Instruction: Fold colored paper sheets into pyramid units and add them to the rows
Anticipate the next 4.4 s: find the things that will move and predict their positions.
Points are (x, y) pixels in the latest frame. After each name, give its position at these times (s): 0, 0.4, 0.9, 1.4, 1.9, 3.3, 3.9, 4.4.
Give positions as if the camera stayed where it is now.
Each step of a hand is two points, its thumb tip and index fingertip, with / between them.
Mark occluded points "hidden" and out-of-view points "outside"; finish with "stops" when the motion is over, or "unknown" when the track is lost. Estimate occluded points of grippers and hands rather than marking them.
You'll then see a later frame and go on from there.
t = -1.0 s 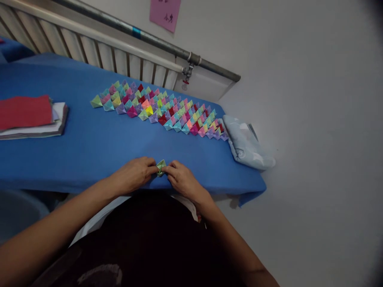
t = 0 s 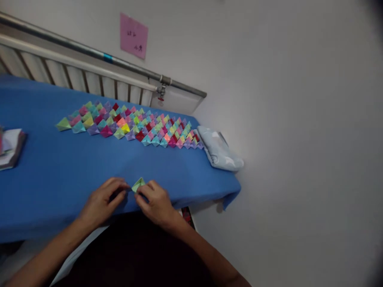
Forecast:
light green folded paper unit: (138, 186) (143, 179) (137, 146) (137, 141) stops
left hand: (125, 190)/(129, 187) (125, 179)/(129, 178) (120, 138)/(122, 140) (124, 139)/(127, 140) (127, 143)/(131, 144) (127, 144)/(132, 141) (131, 135)/(132, 134) (132, 135)/(131, 138)
right hand: (136, 194)/(135, 194) (145, 185)/(142, 188) (139, 148)/(138, 151) (138, 143)/(135, 144) (136, 149)/(134, 152) (135, 149)/(133, 145) stops

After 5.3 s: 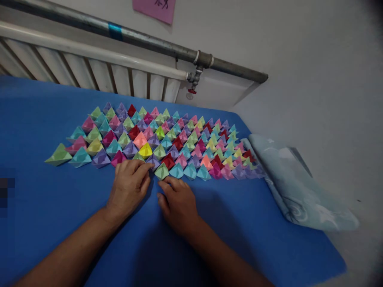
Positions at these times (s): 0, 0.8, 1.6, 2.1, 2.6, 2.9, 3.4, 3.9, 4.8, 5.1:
left hand: (147, 171)/(154, 165) (132, 170)/(142, 166) outside outside outside outside outside/(96, 270) outside outside outside
right hand: (158, 193)/(156, 183) (159, 195)/(156, 197) (166, 223)/(160, 218) (164, 227)/(158, 219) outside/(132, 273) outside (164, 276)/(162, 239) (160, 271)/(153, 261) outside outside

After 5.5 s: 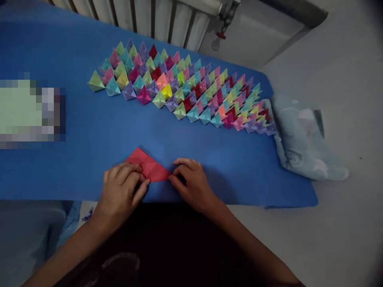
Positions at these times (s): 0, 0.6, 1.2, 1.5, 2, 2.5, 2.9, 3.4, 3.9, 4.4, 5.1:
red paper sheet: (147, 166) (146, 167) (147, 168) (152, 171) (167, 177) (170, 178) (172, 176) (169, 172) (169, 169) stops
left hand: (147, 178)/(144, 179) (146, 184)/(151, 180) (152, 188)/(152, 179) (143, 184)/(151, 181) (147, 177)/(151, 170) (159, 181)/(166, 180) (163, 188)/(167, 182) (163, 186)/(166, 183) (163, 179)/(160, 180) (163, 177)/(159, 179) (156, 181)/(163, 177)
right hand: (171, 174)/(172, 178) (173, 177)/(173, 182) (172, 183)/(165, 172) (172, 182)/(170, 172) (165, 168)/(163, 156) (183, 178)/(173, 163) (189, 177)/(182, 178) (188, 184)/(181, 181) (188, 178)/(187, 182) (182, 180)/(188, 183) (183, 178)/(179, 172)

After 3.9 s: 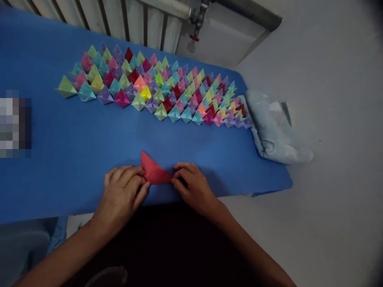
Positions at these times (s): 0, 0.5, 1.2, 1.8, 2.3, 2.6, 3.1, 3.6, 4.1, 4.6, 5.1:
red paper sheet: (154, 171) (153, 170) (152, 170) (153, 164) (147, 174) (152, 198) (174, 221) (169, 228) (158, 224) (166, 223) (169, 217)
left hand: (148, 181)/(146, 183) (148, 180)/(144, 183) (141, 184)/(148, 179) (140, 175)/(138, 162) (134, 179)/(132, 180) (135, 200)/(133, 203) (157, 223)/(152, 220) (174, 211)/(165, 209) (157, 206)/(146, 209) (167, 214)/(153, 216) (168, 219)/(156, 219)
right hand: (173, 178)/(173, 181) (168, 180)/(174, 182) (168, 178)/(164, 173) (158, 179)/(159, 174) (158, 179)/(161, 172) (160, 177)/(160, 165) (163, 224)/(164, 211) (172, 206)/(163, 210) (181, 203)/(171, 202) (167, 216)/(167, 188) (168, 208)/(171, 188)

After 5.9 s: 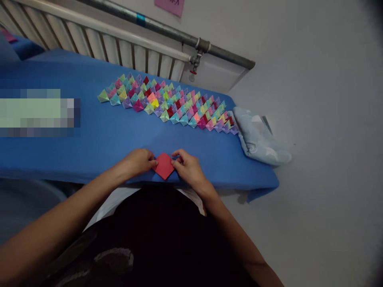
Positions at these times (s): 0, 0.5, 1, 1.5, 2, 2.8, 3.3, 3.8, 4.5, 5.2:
left hand: (158, 163)/(151, 167) (158, 163)/(163, 166) (158, 173)/(162, 167) (157, 165)/(159, 166) (154, 161)/(152, 164) (157, 165)/(169, 164) (159, 164)/(161, 166) (158, 164)/(159, 167) (159, 168)/(160, 169) (155, 165)/(157, 166)
right hand: (173, 160)/(170, 157) (174, 166)/(165, 166) (169, 176)/(167, 168) (171, 169)/(168, 166) (172, 162)/(172, 165) (173, 161)/(175, 163) (177, 162)/(174, 160) (173, 169)/(164, 169) (165, 171)/(161, 167) (166, 165)/(162, 166)

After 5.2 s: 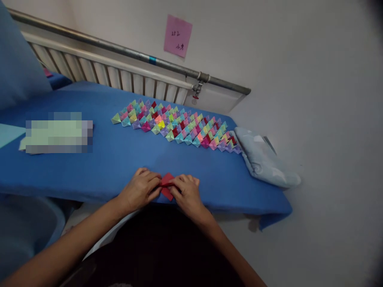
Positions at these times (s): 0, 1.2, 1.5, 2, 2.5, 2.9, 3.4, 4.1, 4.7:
red paper sheet: (168, 186) (166, 186) (166, 187) (164, 187) (168, 188) (168, 184) (173, 178) (172, 175) (167, 188)
left hand: (160, 185)/(162, 186) (158, 181)/(155, 184) (159, 182)/(163, 182) (151, 194)/(163, 188) (165, 179)/(173, 175) (161, 181)/(162, 180) (174, 182)/(172, 178) (166, 175)/(166, 176) (159, 190)/(165, 187)
right hand: (171, 185)/(166, 186) (169, 181)/(166, 182) (169, 181)/(165, 177) (170, 182)/(166, 176) (172, 183)/(171, 175) (185, 180)/(186, 173) (173, 178)/(171, 178) (173, 177)/(169, 179) (172, 195)/(168, 188)

